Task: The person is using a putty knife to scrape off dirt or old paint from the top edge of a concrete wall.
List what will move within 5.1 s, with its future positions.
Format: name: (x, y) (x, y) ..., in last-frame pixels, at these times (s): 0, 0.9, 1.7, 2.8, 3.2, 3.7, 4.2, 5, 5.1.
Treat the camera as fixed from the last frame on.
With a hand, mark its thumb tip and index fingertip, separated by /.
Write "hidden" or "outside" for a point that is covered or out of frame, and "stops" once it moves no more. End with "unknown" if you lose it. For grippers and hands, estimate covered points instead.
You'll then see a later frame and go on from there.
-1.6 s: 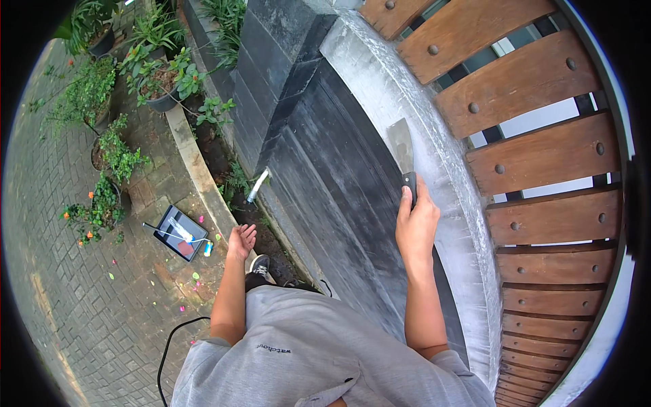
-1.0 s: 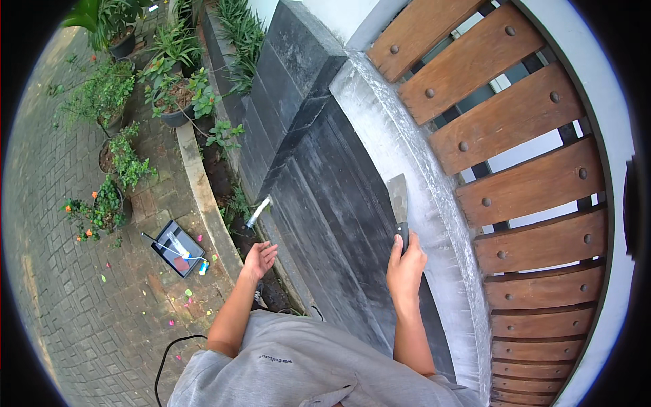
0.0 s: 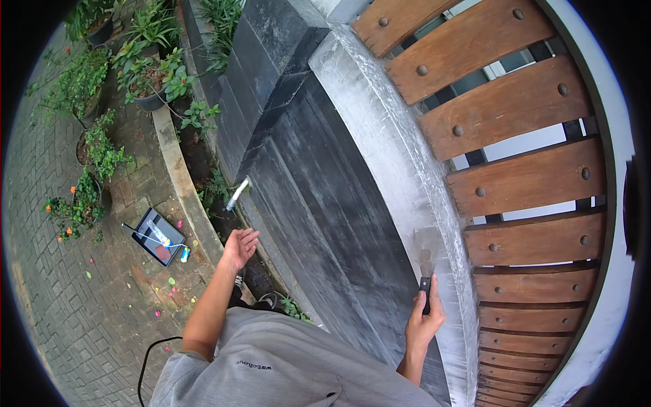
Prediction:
putty knife with black handle: (426, 270) (370, 300) (409, 386) (474, 381) (475, 376) (470, 379) (469, 381) (466, 375) (467, 382)
left hand: (243, 230)/(254, 229) (231, 224)/(237, 226) (394, 233)/(374, 219) (335, 272)/(331, 269) (257, 256)/(252, 257) (245, 239)/(239, 242) (248, 222)/(243, 224) (272, 257)/(266, 256) (275, 258)/(269, 257)
right hand: (424, 293)/(437, 273) (373, 320)/(377, 308) (411, 398)/(411, 397) (478, 387)/(474, 393) (480, 377)/(479, 386) (475, 379)/(472, 388) (474, 383)/(468, 395) (471, 378)/(464, 389) (474, 384)/(466, 392)

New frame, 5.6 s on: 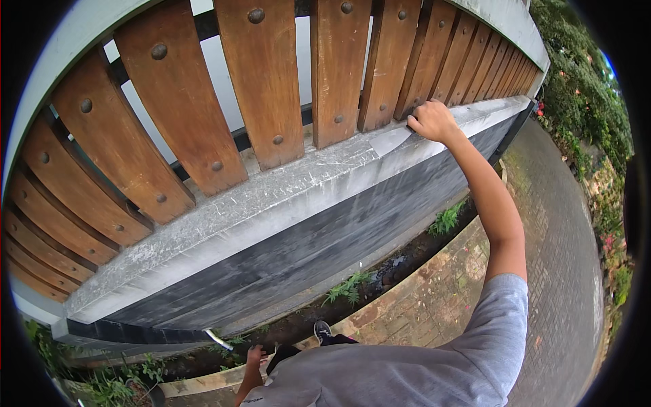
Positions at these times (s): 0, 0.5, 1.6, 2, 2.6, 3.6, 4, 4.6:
putty knife with black handle: (404, 130) (399, 138) (397, 145) (351, 155) (350, 153) (206, 218) (178, 223) (157, 245)
left hand: (261, 343)/(262, 345) (261, 344)/(263, 347) (268, 342)/(267, 344) (281, 331)/(281, 334) (288, 329)/(287, 330) (278, 327)/(278, 328) (264, 335)/(266, 337) (244, 354)/(246, 358)
right hand: (417, 118)/(432, 123) (408, 125)/(423, 129) (391, 132)/(408, 136) (352, 145)/(372, 151) (348, 140)/(368, 145) (220, 194)/(246, 193) (181, 201)/(209, 198) (150, 230)/(174, 227)

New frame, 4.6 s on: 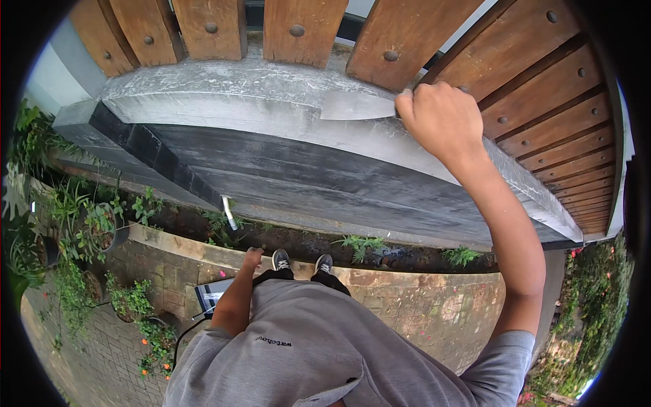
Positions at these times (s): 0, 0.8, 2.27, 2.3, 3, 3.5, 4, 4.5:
putty knife with black handle: (382, 106) (373, 103) (200, 77) (192, 77) (154, 80) (183, 184) (378, 171) (378, 164)
left hand: (262, 248)/(260, 252) (260, 249)/(258, 253) (256, 257)/(255, 263) (256, 255)/(256, 261) (252, 246)/(251, 250) (237, 225)/(243, 224) (242, 218)/(251, 215) (251, 234)/(259, 237)
right hand: (404, 92)/(423, 112) (398, 88)/(418, 107) (225, 54)/(259, 65) (211, 57)/(244, 67) (156, 61)/(191, 62) (198, 182)/(209, 172) (397, 197)/(393, 171) (390, 184)/(393, 164)

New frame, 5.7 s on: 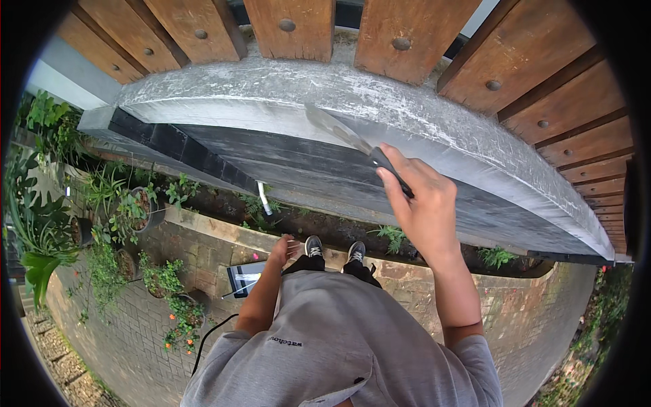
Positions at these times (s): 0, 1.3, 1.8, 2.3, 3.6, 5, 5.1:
putty knife with black handle: (361, 147) (426, 182) (440, 183) (445, 176) (400, 167) (347, 155) (349, 150)
left hand: (290, 234)/(296, 236) (293, 223)/(294, 226) (297, 232)/(298, 236) (314, 230)/(314, 232) (251, 232)/(253, 237) (268, 224)/(270, 227) (257, 229)/(262, 232)
right hand: (391, 173)/(392, 150) (440, 209)/(447, 188) (463, 212)/(471, 191) (454, 197)/(461, 177) (416, 194)/(426, 178) (356, 178)/(366, 164) (351, 172)/(361, 159)

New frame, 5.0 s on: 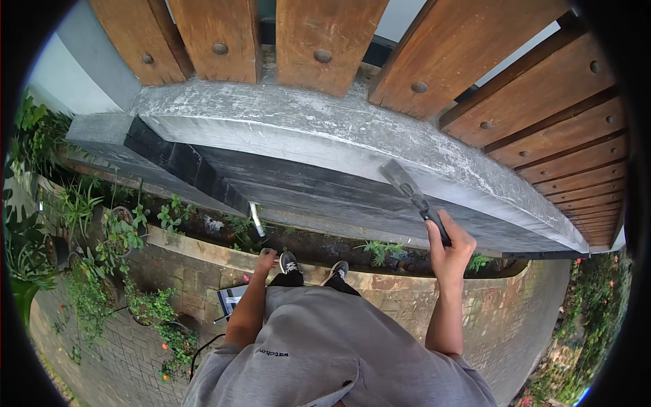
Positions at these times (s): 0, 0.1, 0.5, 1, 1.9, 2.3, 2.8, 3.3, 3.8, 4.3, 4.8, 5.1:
putty knife with black handle: (417, 198) (421, 195) (239, 152) (226, 150) (206, 147) (250, 156) (212, 152) (219, 152) (227, 156) (237, 156) (288, 172) (339, 182)
left hand: (276, 249)/(276, 251) (264, 254)/(267, 257) (269, 242)/(273, 243) (248, 257)/(254, 257) (246, 269)/(253, 268) (246, 250)/(254, 248) (257, 240)/(267, 237) (243, 243)/(252, 239) (239, 231)/(249, 226) (245, 225)/(256, 219) (280, 212)/(293, 209) (307, 221)/(318, 219)
right hand: (425, 218)/(434, 207) (423, 213)/(432, 203) (264, 173)/(274, 157) (236, 164)/(246, 152) (223, 157)/(231, 143) (271, 175)/(278, 160) (243, 175)/(246, 159) (238, 174)/(243, 161) (239, 178)/(245, 164) (251, 175)/(255, 162) (324, 207)/(328, 188) (370, 215)/(378, 197)

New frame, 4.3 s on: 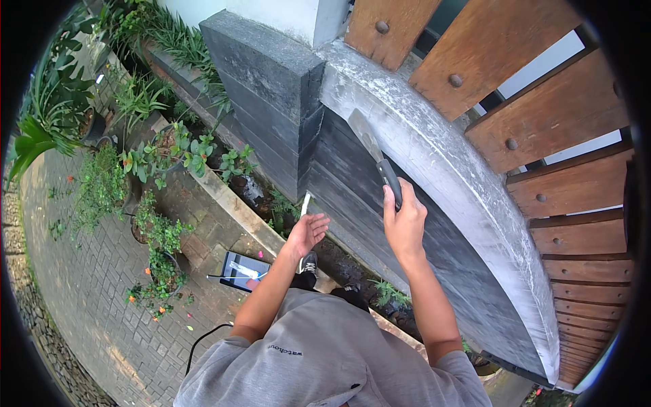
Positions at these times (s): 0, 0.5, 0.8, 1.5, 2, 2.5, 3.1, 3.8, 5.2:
putty knife with black handle: (378, 158) (415, 197) (444, 226) (499, 305) (509, 314) (501, 288) (508, 313) (498, 312) (499, 309)
left hand: (315, 213)/(326, 212) (356, 219)/(366, 222) (372, 239)/(380, 241) (386, 278)/(389, 293) (360, 273)/(355, 280) (358, 276)/(357, 279) (368, 280)/(364, 284) (480, 301)/(485, 305) (499, 302)/(503, 313)
right hand: (383, 181)/(391, 172) (427, 240)/(438, 227) (450, 263)/(462, 252) (494, 322)/(502, 315) (506, 326)/(511, 322) (498, 310)/(505, 303) (503, 325)/(511, 320) (493, 332)/(500, 327) (491, 327)/(499, 322)

